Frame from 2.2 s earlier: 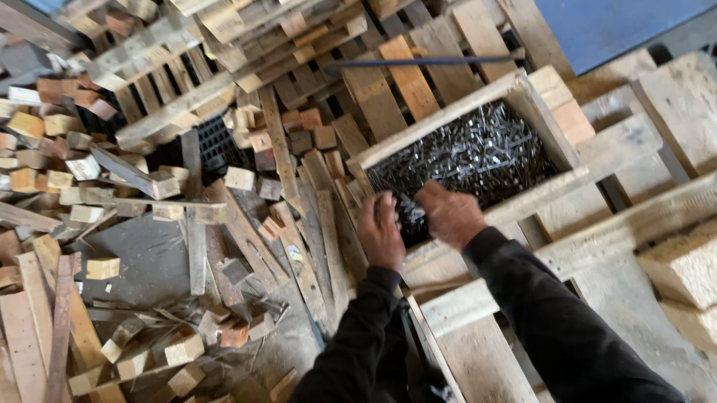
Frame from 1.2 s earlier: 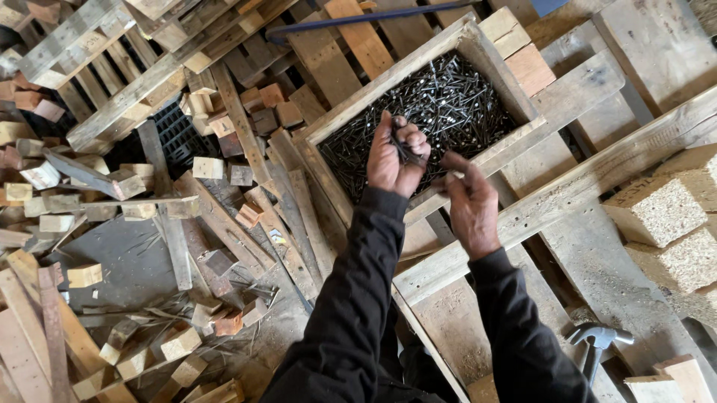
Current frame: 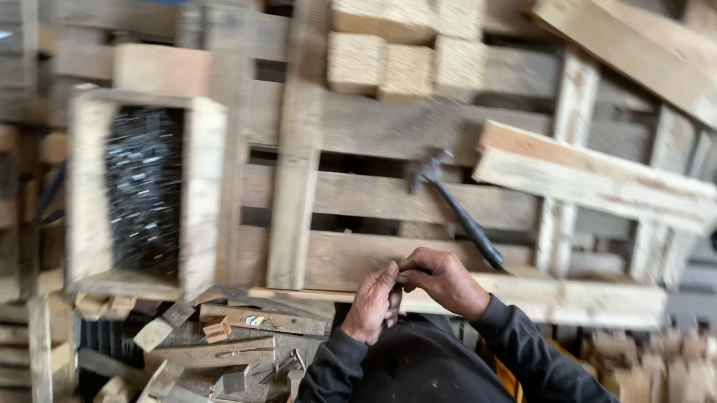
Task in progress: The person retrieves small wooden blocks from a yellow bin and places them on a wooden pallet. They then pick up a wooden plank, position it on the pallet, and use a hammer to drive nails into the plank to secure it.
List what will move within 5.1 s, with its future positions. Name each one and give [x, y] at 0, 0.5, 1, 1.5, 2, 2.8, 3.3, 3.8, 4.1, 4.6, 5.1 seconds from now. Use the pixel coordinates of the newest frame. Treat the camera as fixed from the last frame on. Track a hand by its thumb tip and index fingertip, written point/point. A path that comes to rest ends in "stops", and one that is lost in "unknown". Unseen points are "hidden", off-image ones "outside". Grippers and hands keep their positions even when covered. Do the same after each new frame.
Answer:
claw hammer: [455, 206] [455, 206] [455, 206] [455, 206] [455, 206] [455, 206] [449, 201] [571, 293] outside [583, 381] [648, 394]
handful of nails: [397, 289] [483, 273] [492, 268] [471, 273] [467, 235] [451, 248] [401, 272] [482, 286] [578, 313] [602, 314] [603, 316]
left hand: [390, 262]/[404, 286] [475, 242]/[487, 265] [476, 242]/[490, 249] [463, 242]/[473, 252] [463, 208]/[477, 215] [452, 230]/[455, 232] [411, 264]/[411, 267] [495, 289]/[492, 290] [591, 323]/[581, 317] [611, 323]/[608, 315] [612, 328]/[617, 323]
right hand: [403, 273]/[401, 269] [544, 273]/[535, 278] [553, 276]/[547, 280] [516, 260]/[511, 265] [518, 258]/[510, 261] [464, 237]/[459, 239] [454, 232]/[462, 218] [538, 341]/[539, 332] outside [549, 394]/[539, 397] outside

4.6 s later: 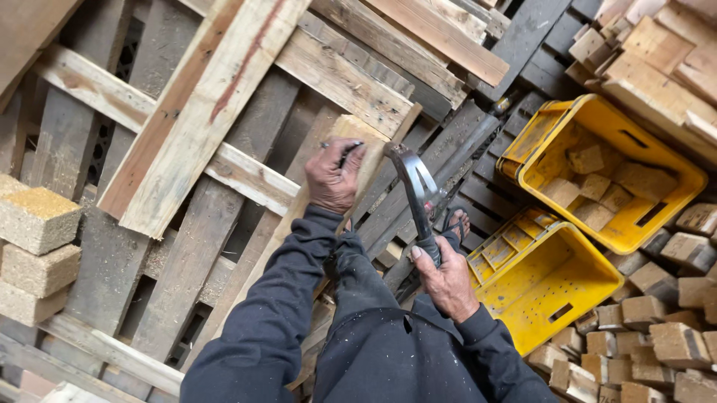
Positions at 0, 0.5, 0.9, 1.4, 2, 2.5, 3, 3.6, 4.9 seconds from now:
claw hammer: [420, 215] [421, 199] [439, 199] [509, 229] [438, 201] [428, 183] [422, 192] [441, 187] [485, 131]
handful of nails: [346, 153] [364, 142] [336, 125] [327, 122] [315, 128] [323, 147] [325, 156] [344, 131] [286, 113]
left hand: [364, 147]/[357, 142] [384, 139]/[380, 129] [336, 118]/[342, 111] [326, 113]/[328, 101] [314, 110]/[318, 111] [307, 123]/[308, 122] [304, 129]/[321, 130] [364, 124]/[359, 116] [281, 100]/[269, 85]
right hand: [417, 253]/[423, 257] [426, 246]/[428, 250] [444, 238]/[451, 254] [549, 229]/[535, 232] [440, 228]/[449, 241] [428, 220]/[431, 225] [420, 231]/[426, 241] [428, 242]/[433, 244] [456, 187]/[460, 192]

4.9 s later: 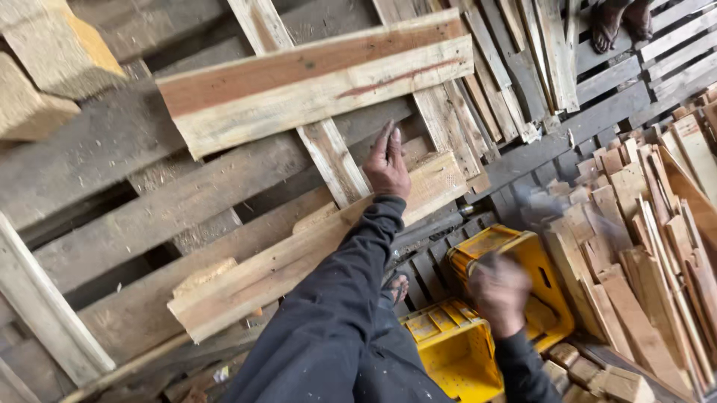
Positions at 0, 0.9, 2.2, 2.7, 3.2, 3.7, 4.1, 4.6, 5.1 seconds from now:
claw hammer: [543, 229] [425, 276] [381, 336] [389, 332] [381, 324] [380, 311] [373, 280] [378, 279] [379, 277]
handful of nails: [390, 140] [266, 276] hidden hidden hidden [298, 225] [307, 249] [311, 257] [315, 217]
pale wooden plank: [323, 246] [323, 246] [344, 236] [346, 223] [336, 224] stops
left hand: [396, 130]/[391, 114] [264, 248]/[270, 249] [311, 281]/[280, 219] [312, 260]/[281, 210] [315, 256]/[286, 214] [314, 237]/[300, 219] [299, 233]/[311, 233] [304, 233]/[315, 237] [332, 212]/[329, 216]
right hand: [500, 256]/[494, 262] [415, 316]/[417, 327] [366, 370]/[361, 374] [372, 368]/[368, 366] [368, 362]/[367, 357] [369, 353]/[370, 352] [368, 318]/[369, 323] [373, 314]/[375, 323] [377, 315]/[377, 323]

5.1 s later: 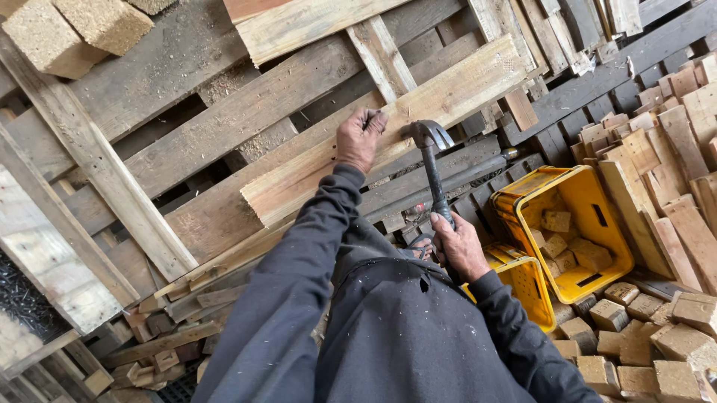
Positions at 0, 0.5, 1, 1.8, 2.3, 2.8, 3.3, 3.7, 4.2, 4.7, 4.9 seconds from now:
claw hammer: [434, 181] [449, 192] [461, 183] [472, 148] [463, 149] [449, 180] [416, 238] [442, 220] [393, 229] [407, 228] [457, 196]
handful of nails: [369, 120] [383, 134] [389, 132] [346, 109] [337, 106] [340, 106] [342, 103] [342, 101] [338, 97] [333, 93] [331, 91]
left hand: [386, 113]/[382, 120] [399, 129]/[394, 123] [408, 133]/[402, 125] [351, 100]/[346, 103] [344, 105]/[342, 101] [347, 103]/[344, 99] [370, 118]/[363, 119] [352, 100]/[349, 104] [368, 116]/[361, 118] [366, 111]/[361, 111] [342, 88]/[344, 90]
right hand: [434, 217]/[433, 228] [439, 228]/[441, 237] [443, 229]/[445, 231] [476, 194]/[476, 206] [477, 191]/[473, 189] [452, 222]/[455, 229] [429, 245]/[411, 258] [445, 240]/[416, 250] [410, 231]/[390, 245] [417, 234]/[392, 245] [432, 233]/[417, 242]

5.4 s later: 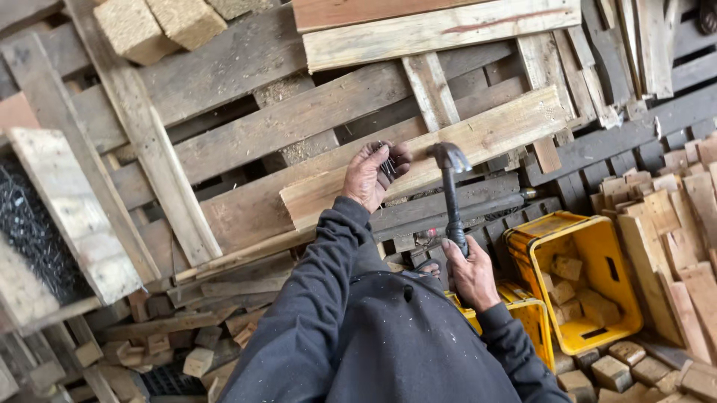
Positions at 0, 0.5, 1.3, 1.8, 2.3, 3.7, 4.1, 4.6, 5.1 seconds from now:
claw hammer: [451, 204] [457, 210] [457, 218] [485, 220] [465, 202] [524, 205] [492, 185] [386, 153] [357, 115]
handful of nails: [387, 167] [388, 172] [399, 157] [401, 168] [402, 167] hidden hidden hidden hidden
pale wooden plank: [426, 157] [426, 157] [426, 157] [426, 157] [426, 157] [426, 157] [426, 157] [436, 144] [435, 156]
left hand: [385, 146]/[388, 144] [392, 154]/[391, 159] [417, 154]/[414, 147] [418, 166]/[416, 159] [416, 166]/[417, 158] [353, 115]/[356, 126] [293, 130]/[299, 131] [327, 219]/[286, 181] [317, 230]/[293, 186]
right hand: [446, 243]/[450, 252] [453, 246]/[456, 255] [453, 254]/[456, 264] [469, 271]/[464, 268] [472, 254]/[470, 264] [483, 239]/[484, 225] [479, 227]/[480, 233] [414, 192]/[427, 194] [352, 215]/[330, 169]

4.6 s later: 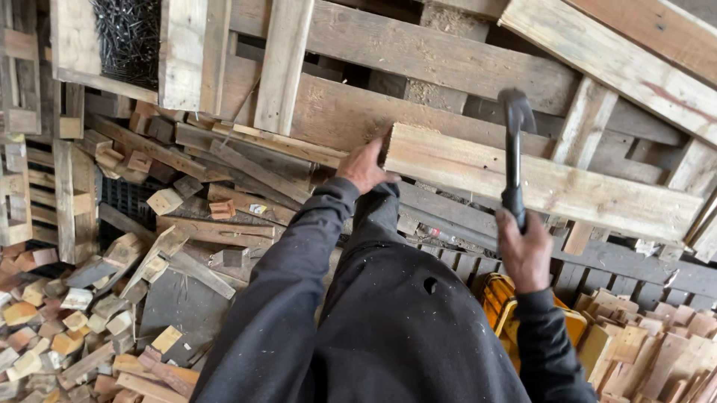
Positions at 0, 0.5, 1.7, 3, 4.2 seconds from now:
claw hammer: [513, 166] [518, 113] [518, 113] [520, 105] [502, 203]
handful of nails: hidden hidden [378, 136] [380, 164] [355, 140]
pale wooden plank: [542, 185] [537, 192] [532, 182] [531, 176] [531, 176]
left hand: [397, 181]/[387, 120] [385, 185]/[392, 130] [395, 139]/[388, 129] [378, 152]/[381, 149] [359, 136]/[365, 135]
right hand: [503, 215]/[508, 223] [436, 197]/[453, 144] [412, 173]/[428, 160] [535, 153]/[556, 138] [502, 247]/[497, 247]

